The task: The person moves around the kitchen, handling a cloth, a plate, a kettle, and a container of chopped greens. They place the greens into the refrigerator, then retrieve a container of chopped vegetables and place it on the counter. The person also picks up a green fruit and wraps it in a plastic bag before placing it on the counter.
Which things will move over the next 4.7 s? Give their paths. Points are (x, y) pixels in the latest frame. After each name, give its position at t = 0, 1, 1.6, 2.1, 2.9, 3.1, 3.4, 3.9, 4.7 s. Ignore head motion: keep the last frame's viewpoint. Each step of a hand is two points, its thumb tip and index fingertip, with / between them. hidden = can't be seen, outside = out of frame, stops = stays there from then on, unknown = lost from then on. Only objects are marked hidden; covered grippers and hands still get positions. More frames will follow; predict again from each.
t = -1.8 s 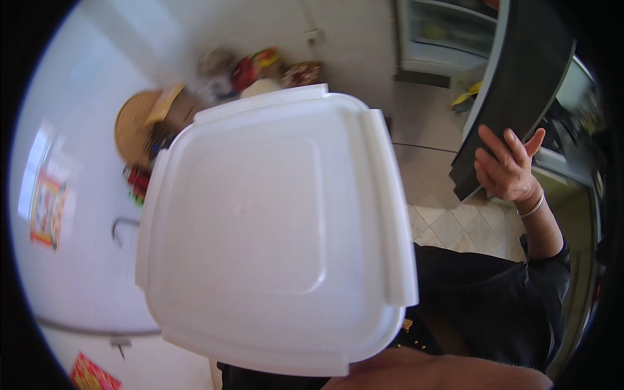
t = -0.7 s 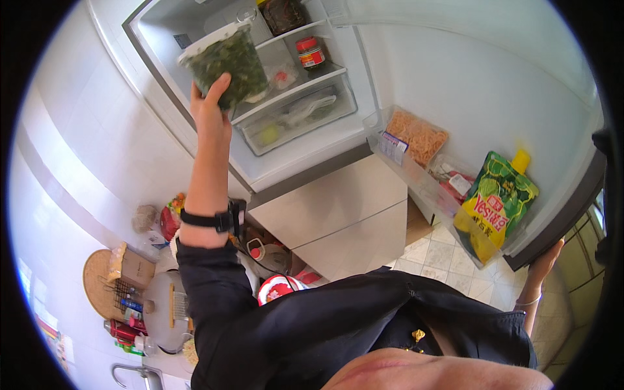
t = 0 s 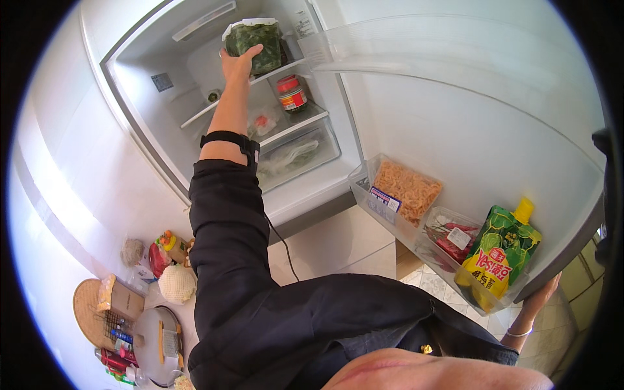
white-lidded container of greens: (253, 46) (265, 50) (268, 47) (265, 48) (263, 42) (262, 41) (261, 38) (261, 38) hidden
refrigerator door: (473, 132) (476, 130) (476, 133) (473, 124) (469, 168) (478, 167) (501, 170) (527, 225) (550, 224)
left hand: (259, 47)/(233, 48) (276, 56)/(268, 58) (275, 56)/(262, 61) (275, 60)/(259, 61) (199, 128)/(194, 130) (219, 156)/(220, 158) (255, 214)/(256, 210) (280, 284)/(286, 276) (342, 373)/(352, 355)
right hand: (557, 273)/(556, 257) (561, 294)/(560, 281) (556, 297)/(560, 283) (559, 288)/(560, 274) (552, 292)/(548, 280) (553, 295)/(550, 281) (547, 306)/(543, 295) (530, 344)/(527, 324) (510, 352)/(503, 345)

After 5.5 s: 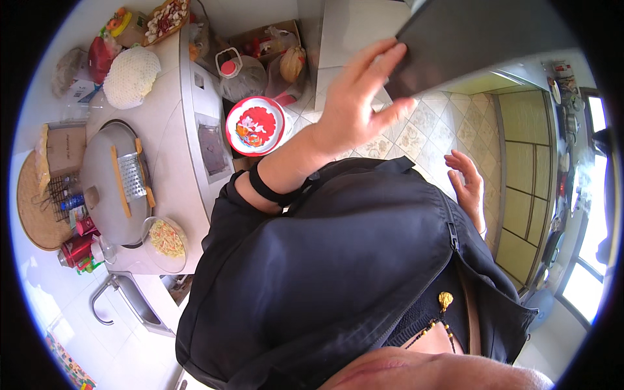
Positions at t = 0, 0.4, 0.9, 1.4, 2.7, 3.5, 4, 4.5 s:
refrigerator door: (483, 44) (406, 44) hidden hidden hidden hidden hidden hidden
left hand: (411, 105)/(403, 54) (351, 5)/outside outside (256, 42)/(256, 42) (488, 171)/(485, 170) (532, 190)/(529, 190) (533, 220)/(530, 220) (536, 254)/(533, 254)
right hand: (450, 173)/(454, 153) (449, 182)/(452, 166) (444, 189)/(448, 175) (439, 194)/(442, 180) (461, 256)/(461, 255) (498, 248)/(495, 250) (496, 259)/(493, 260) (497, 283)/(494, 284)

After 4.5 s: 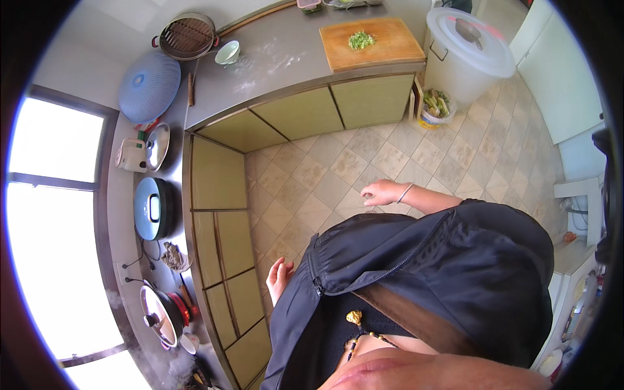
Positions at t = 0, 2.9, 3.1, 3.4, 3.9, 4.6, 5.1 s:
pink-lidded container of chopped greens: (309, 5) (312, 2) outside outside outside outside (288, 5)
right hand: (367, 206)/(363, 196) (315, 6)/(320, 10) (312, 1)/(317, 5) outside outside outside outside/(269, 1)

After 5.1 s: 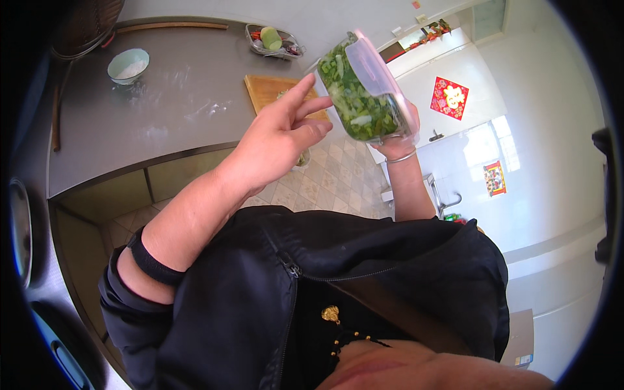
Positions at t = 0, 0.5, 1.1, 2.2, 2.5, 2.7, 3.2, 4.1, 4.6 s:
pink-lidded container of chopped greens: (363, 90) (351, 64) (339, 31) (283, 60) (253, 87) (243, 114) (230, 119) (329, 29) (334, 35)
left hand: (323, 125)/(311, 82) (306, 140)/(315, 124) (271, 112)/(277, 105) (287, 72)/(257, 54) (229, 80)/(229, 82) (218, 103)/(222, 96) (173, 69)/(206, 89) (146, 192)/(161, 187) (151, 189)/(164, 185)
right hand: (405, 99)/(374, 85) (396, 82)/(368, 76) (388, 51)/(357, 44) (315, 86)/(287, 80) (330, 90)/(292, 93) (308, 67)/(262, 76) (288, 86)/(259, 88) (370, 41)/(351, 34) (384, 49)/(362, 42)

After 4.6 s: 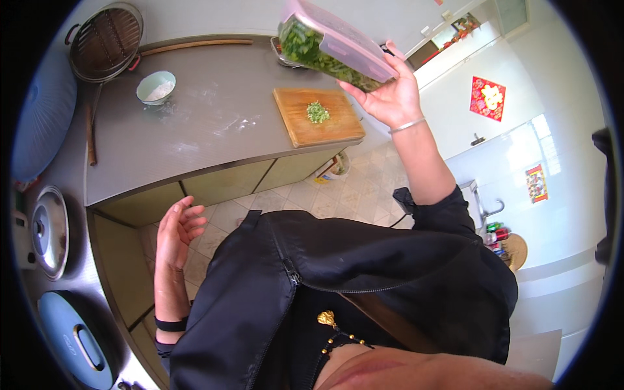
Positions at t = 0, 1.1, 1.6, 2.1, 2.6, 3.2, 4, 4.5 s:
pink-lidded container of chopped greens: (336, 47) (265, 140) (265, 91) (257, 63) (258, 57) (257, 55) (260, 48) (259, 46)
left hand: (177, 205)/(190, 200) (172, 218)/(181, 213) (161, 223)/(172, 220) (143, 226)/(153, 222) (132, 258)/(142, 256) (133, 253)/(143, 251) (136, 233)/(145, 233) (142, 231)/(151, 231)
right hand: (389, 55)/(368, 50) (414, 80)/(365, 68) (315, 86)/(293, 89) (273, 77)/(266, 76) (261, 71)/(261, 73) (253, 67)/(257, 73) (252, 60)/(254, 71) (255, 54)/(255, 66)

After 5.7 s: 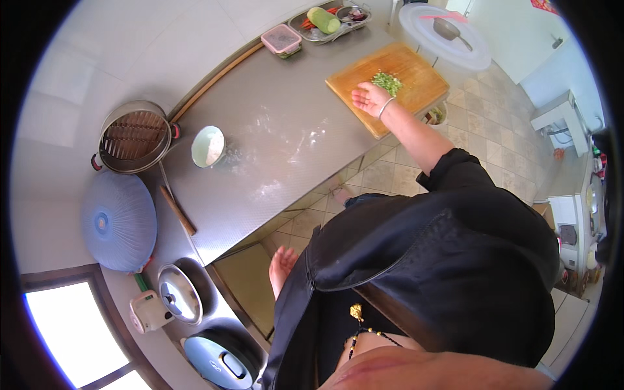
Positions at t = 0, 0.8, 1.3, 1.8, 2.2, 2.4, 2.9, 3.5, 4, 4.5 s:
pink-lidded container of chopped greens: (282, 41) (282, 41) (282, 41) (283, 43) (288, 37) (288, 37) (288, 37) (282, 48) (316, 35) (323, 26)
metal mesh basket of vegetables: (330, 21) (330, 21) (331, 23) (341, 24) (360, 26) (367, 28) (370, 23) (383, 19) (383, 10) (351, 4)
left hand: (275, 254)/(283, 248) (292, 71)/(291, 76) (265, 61)/(259, 67) (280, 58)/(271, 63) (318, 39)/(316, 39) (327, 41)/(326, 43) (329, 41)/(327, 41) (268, 45)/(266, 48) (302, 40)/(301, 42) (314, 36)/(315, 38)
right hand: (359, 83)/(356, 87) (360, 32)/(361, 39) (346, 35)/(345, 40) (359, 38)/(357, 38) (380, 41)/(378, 40) (387, 44)/(384, 43) (391, 40)/(387, 40) (413, 36)/(410, 36) (411, 28)/(406, 29) (370, 17)/(366, 17)

